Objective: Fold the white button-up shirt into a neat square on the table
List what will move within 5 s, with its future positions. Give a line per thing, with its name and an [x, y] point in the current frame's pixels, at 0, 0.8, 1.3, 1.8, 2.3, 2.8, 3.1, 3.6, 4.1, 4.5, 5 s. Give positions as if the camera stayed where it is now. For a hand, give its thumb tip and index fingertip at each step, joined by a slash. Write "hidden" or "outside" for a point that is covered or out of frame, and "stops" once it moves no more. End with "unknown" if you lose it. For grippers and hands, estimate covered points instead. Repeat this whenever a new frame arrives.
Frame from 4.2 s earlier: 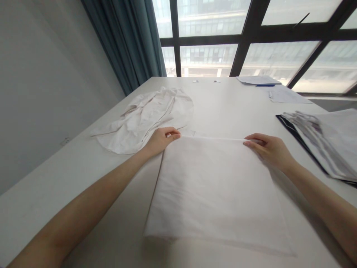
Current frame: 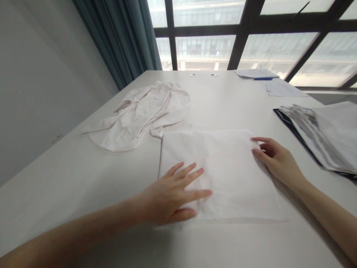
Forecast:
folded white shirt: [214, 173] [209, 165] [209, 165] [209, 165] [209, 164] [209, 164] [209, 165] [210, 164] [210, 163] stops
left hand: [195, 216]/[211, 194] [193, 210]/[207, 180] [191, 192]/[204, 181] [190, 191]/[204, 180] [190, 192]/[204, 181] [190, 191]/[203, 181] [199, 211]/[204, 189] [185, 172]/[179, 181] [166, 144]/[163, 137] [170, 148]/[172, 135] [165, 147]/[172, 133]
right hand: [253, 149]/[251, 141] [227, 197]/[214, 178] [227, 195]/[216, 181] [227, 195]/[215, 181] [226, 198]/[214, 181] [227, 199]/[214, 180] [227, 198]/[215, 185] [254, 148]/[253, 139] [248, 151]/[247, 141] [246, 154]/[244, 145] [247, 161]/[241, 149]

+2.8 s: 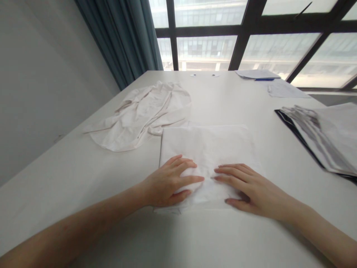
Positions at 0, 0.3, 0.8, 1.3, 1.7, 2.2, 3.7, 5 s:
left hand: [191, 191]/[203, 181] [198, 211]/[204, 189] [185, 172]/[179, 181] [167, 144]/[163, 137] [170, 148]/[173, 135] [166, 147]/[173, 133] [174, 155]/[180, 149] [192, 208]/[209, 195]
right hand: [227, 199]/[214, 180] [227, 199]/[215, 186] [254, 149]/[254, 140] [249, 152]/[248, 142] [247, 155]/[244, 146] [247, 162]/[242, 150] [248, 168]/[241, 160] [248, 156]/[245, 149]

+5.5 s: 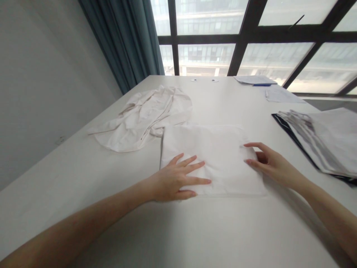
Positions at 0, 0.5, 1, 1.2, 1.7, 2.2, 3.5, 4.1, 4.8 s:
left hand: [195, 194]/[210, 183] [190, 205]/[207, 198] [191, 206]/[209, 197] [193, 200]/[207, 190] [190, 193]/[205, 198] [189, 200]/[205, 201] [188, 199]/[196, 162] [188, 143]/[191, 132] [189, 146]/[190, 131]
right hand: [246, 158]/[244, 148] [251, 165]/[246, 155] [229, 179]/[219, 178] [231, 183]/[216, 182] [234, 190]/[224, 194] [234, 173]/[224, 167] [203, 147]/[199, 135] [202, 149]/[197, 136] [215, 142]/[215, 131]

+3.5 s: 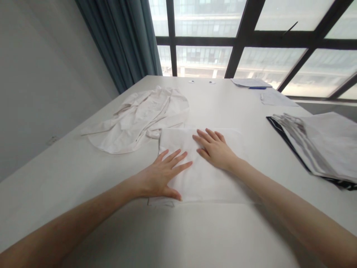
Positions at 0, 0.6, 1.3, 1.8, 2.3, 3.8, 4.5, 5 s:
left hand: [183, 202]/[192, 164] [184, 145]/[187, 134] [185, 148]/[186, 133] [167, 136]/[167, 127] [160, 129]/[167, 125] [164, 137]/[165, 133] [165, 137]/[165, 133] [165, 137]/[162, 135]
right hand: [199, 149]/[195, 137] [198, 151]/[193, 137] [211, 144]/[212, 133] [227, 141]/[231, 132] [233, 137]/[234, 128] [236, 136]/[236, 129] [187, 205]/[186, 209] [193, 203]/[190, 210]

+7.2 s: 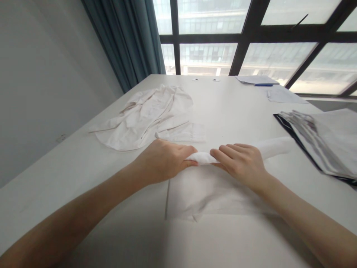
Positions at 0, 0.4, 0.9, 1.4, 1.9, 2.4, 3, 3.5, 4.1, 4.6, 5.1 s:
folded white shirt: [220, 175] [219, 170] [215, 169] [205, 164] [202, 163] [202, 164] [202, 164] [202, 164] [203, 161] stops
left hand: [200, 162]/[195, 157] [193, 152]/[183, 151] [186, 142]/[174, 142] [173, 133]/[170, 131] [184, 147]/[190, 138] [188, 158]/[190, 138] [202, 182]/[202, 157] [202, 200]/[214, 175] [202, 192]/[211, 187] [204, 198]/[217, 190] [205, 194]/[207, 190]
right hand: [208, 161]/[215, 159] [216, 151]/[229, 149] [233, 141]/[246, 141] [244, 127]/[244, 127] [204, 167]/[192, 160] [202, 230]/[181, 210] [222, 172]/[212, 157] [228, 186]/[217, 165] [249, 158]/[244, 151] [246, 161]/[242, 158] [248, 160]/[244, 160]

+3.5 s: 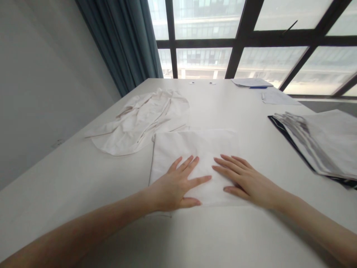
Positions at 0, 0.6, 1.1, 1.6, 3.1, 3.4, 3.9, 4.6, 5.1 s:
folded white shirt: [198, 167] [199, 164] [198, 164] [200, 164] [201, 169] [202, 173] stops
left hand: [199, 204]/[210, 178] [198, 196]/[207, 190] [200, 201]/[213, 193] [201, 197]/[203, 194] [196, 211]/[213, 206] [197, 214]/[215, 214] [194, 169]/[203, 159] [199, 166]/[204, 149] [200, 166]/[204, 148]
right hand: [224, 188]/[213, 168] [244, 160]/[240, 153] [241, 163]/[238, 160] [243, 162]/[240, 162] [248, 164]/[238, 159] [230, 182]/[215, 171] [226, 186]/[212, 172] [217, 145]/[208, 139] [216, 148]/[215, 135]

